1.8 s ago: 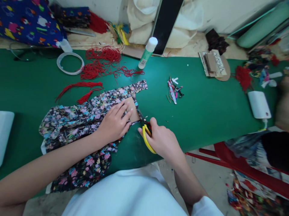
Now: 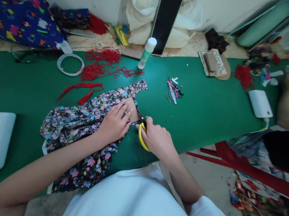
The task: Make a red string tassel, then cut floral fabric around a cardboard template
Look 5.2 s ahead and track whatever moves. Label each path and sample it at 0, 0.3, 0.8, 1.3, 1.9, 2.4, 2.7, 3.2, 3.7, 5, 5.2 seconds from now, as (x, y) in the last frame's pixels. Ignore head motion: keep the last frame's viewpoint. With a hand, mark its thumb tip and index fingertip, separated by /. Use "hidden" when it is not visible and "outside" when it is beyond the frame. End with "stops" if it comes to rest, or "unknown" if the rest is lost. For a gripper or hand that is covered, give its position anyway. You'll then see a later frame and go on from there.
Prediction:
right hand: (139, 126)/(147, 126) (139, 125)/(147, 125) (137, 124)/(146, 125) (138, 123)/(145, 123) (138, 122)/(146, 123) (137, 121)/(145, 121) (137, 122)/(146, 122) (138, 120)/(146, 121) stops

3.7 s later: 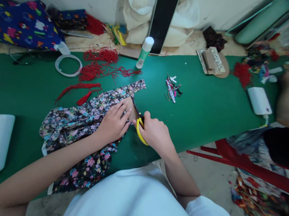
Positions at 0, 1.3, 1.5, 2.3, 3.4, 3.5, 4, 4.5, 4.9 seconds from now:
right hand: (137, 120)/(144, 120) (137, 119)/(144, 120) (138, 119)/(145, 119) (136, 118)/(145, 117) (136, 117)/(145, 116) stops

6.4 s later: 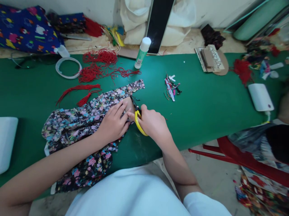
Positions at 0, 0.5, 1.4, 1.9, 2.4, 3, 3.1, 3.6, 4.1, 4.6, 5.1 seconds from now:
scissors with red and yellow handles: (138, 112) (145, 111) (148, 90) (150, 92) (154, 94) (153, 88) (153, 88) (151, 90) (138, 98) (150, 88) (151, 88)
right hand: (129, 111)/(141, 113) (135, 109)/(146, 115) (148, 94)/(148, 89) (147, 99)/(153, 93) (154, 98)/(158, 93) (151, 95)/(156, 90) (152, 94)/(157, 90) (150, 96)/(154, 92) (138, 105)/(142, 99) (151, 95)/(152, 89) (136, 107)/(132, 99)

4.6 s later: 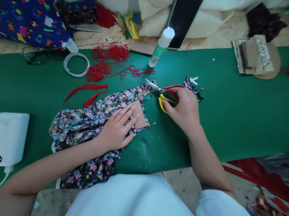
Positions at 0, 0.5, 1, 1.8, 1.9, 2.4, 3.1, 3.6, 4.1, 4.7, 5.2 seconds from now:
right hand: (163, 100)/(166, 93) (144, 113)/(141, 103) (146, 110)/(141, 104) (141, 115)/(138, 101) (141, 116)/(138, 101) (139, 121)/(139, 101) (145, 112)/(145, 100) (139, 120)/(135, 104) stops

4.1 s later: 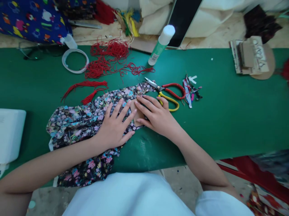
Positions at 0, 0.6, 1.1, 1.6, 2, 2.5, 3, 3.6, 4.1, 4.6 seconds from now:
black floral fabric: (90, 130) (90, 130) (90, 131) (89, 127) (93, 142) (92, 134) (92, 127) (95, 140) (94, 135) (95, 133)

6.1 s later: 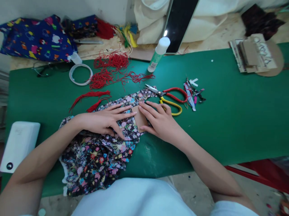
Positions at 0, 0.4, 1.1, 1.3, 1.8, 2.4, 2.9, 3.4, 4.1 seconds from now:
scissors with red and yellow handles: (166, 97) (166, 97) (166, 97) (166, 97) (166, 97) (166, 97) (169, 103) (162, 171) (152, 161)
left hand: (115, 133)/(125, 139) (112, 133)/(115, 139) (135, 125)/(142, 124) (132, 131)/(143, 126) (127, 139)/(140, 124) (126, 140)/(138, 113) stops
right hand: (140, 126)/(139, 107) (135, 134)/(139, 107) (134, 135)/(139, 108) (134, 135)/(139, 108) (134, 136)/(139, 108) (152, 114)/(152, 99) (172, 109)/(173, 102) (159, 173)/(167, 175) (145, 157)/(156, 168)

